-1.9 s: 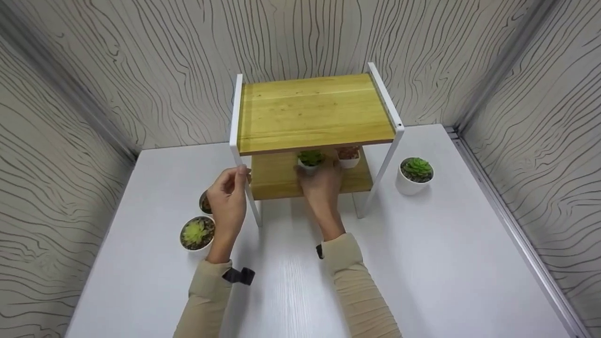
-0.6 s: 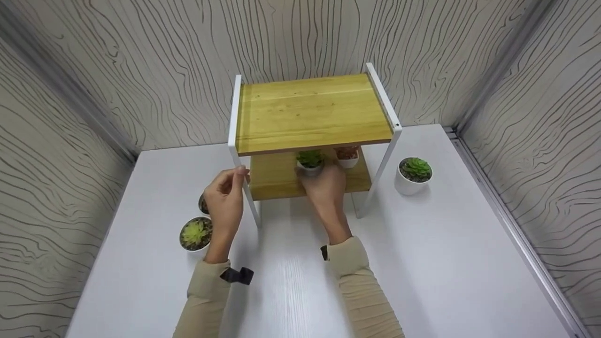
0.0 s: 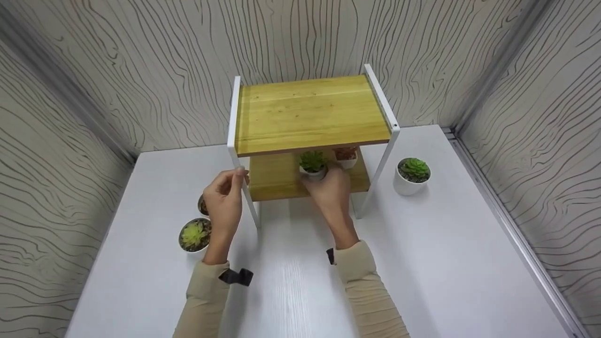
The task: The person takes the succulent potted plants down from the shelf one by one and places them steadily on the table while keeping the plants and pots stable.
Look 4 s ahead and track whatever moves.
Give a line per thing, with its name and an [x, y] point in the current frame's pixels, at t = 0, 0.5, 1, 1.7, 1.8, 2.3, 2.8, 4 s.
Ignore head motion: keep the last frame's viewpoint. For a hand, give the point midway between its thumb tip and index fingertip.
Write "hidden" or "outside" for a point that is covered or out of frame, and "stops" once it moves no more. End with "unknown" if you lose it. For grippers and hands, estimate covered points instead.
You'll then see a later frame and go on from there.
small green succulent in round white pot: [313, 165] [315, 170] [319, 176] [329, 186] [330, 187] [336, 200] [343, 206] [365, 213]
right hand: [316, 179] [318, 183] [321, 189] [330, 200] [330, 202] [337, 215] [344, 220] [367, 227]

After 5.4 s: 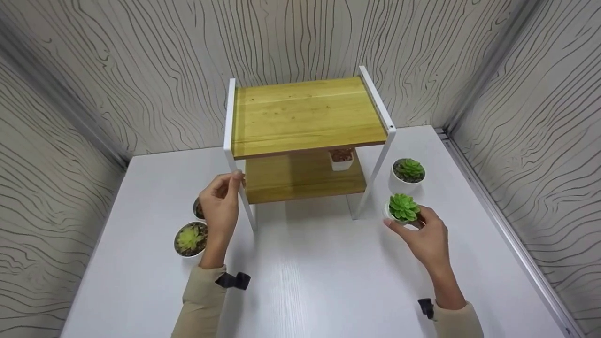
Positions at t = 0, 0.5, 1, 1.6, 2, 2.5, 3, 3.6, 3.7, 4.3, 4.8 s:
small green succulent in round white pot: [402, 209] [406, 203] [409, 198] [407, 199] [408, 200] [408, 202] [407, 204] stops
right hand: [402, 221] [407, 215] [411, 210] [410, 211] [411, 211] [412, 214] [411, 216] [410, 217] [411, 217] [412, 216] [417, 215]

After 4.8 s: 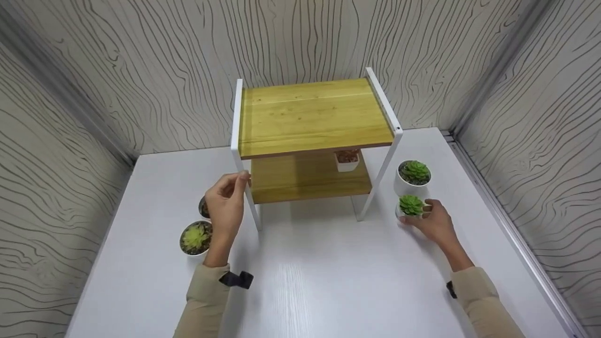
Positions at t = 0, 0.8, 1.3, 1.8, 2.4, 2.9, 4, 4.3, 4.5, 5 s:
right hand: [422, 217] [428, 219] [426, 224] [414, 229] [399, 222] [394, 215] [362, 200] [354, 193] [350, 188] [350, 178]

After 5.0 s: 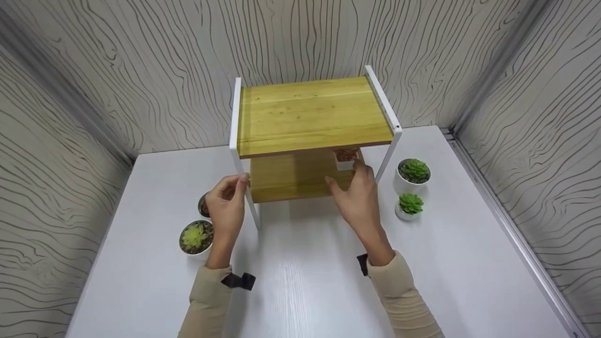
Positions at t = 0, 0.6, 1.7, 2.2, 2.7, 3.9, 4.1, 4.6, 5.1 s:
right hand: [349, 176] [354, 170] [354, 166] [351, 164] [351, 163] [349, 165] [347, 166] [344, 166] [343, 170]

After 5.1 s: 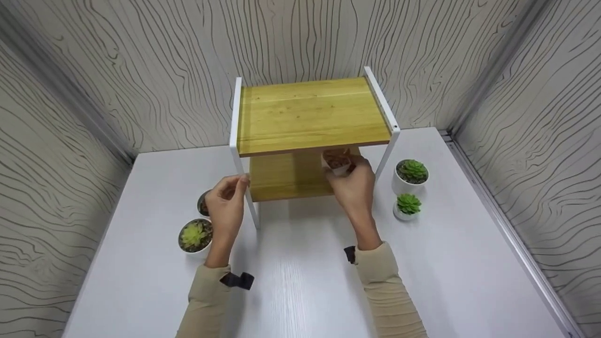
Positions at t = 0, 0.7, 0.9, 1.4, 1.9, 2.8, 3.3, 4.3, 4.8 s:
red succulent in square white pot: [336, 162] [335, 170] [336, 175] [344, 184] [354, 188] [368, 190] [380, 188] [404, 185] [417, 185]
right hand: [342, 170] [341, 184] [342, 188] [350, 197] [361, 203] [374, 204] [386, 201] [406, 200] [421, 199]

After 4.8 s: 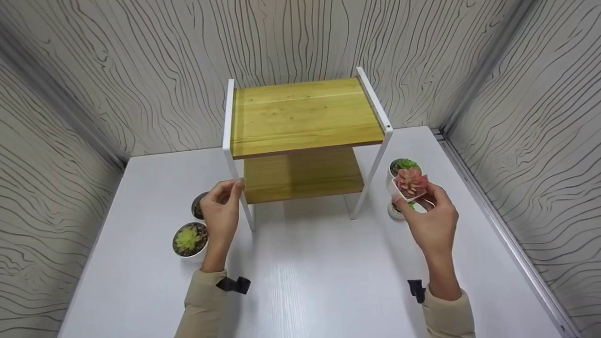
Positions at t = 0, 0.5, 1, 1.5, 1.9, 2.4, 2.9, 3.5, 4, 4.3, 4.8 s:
red succulent in square white pot: [410, 184] [429, 186] [439, 185] [443, 185] [444, 187] [441, 189] [439, 191] [434, 194] stops
right hand: [415, 198] [433, 199] [442, 196] [449, 196] [447, 198] [445, 199] [443, 202] [439, 207] [436, 207] stops

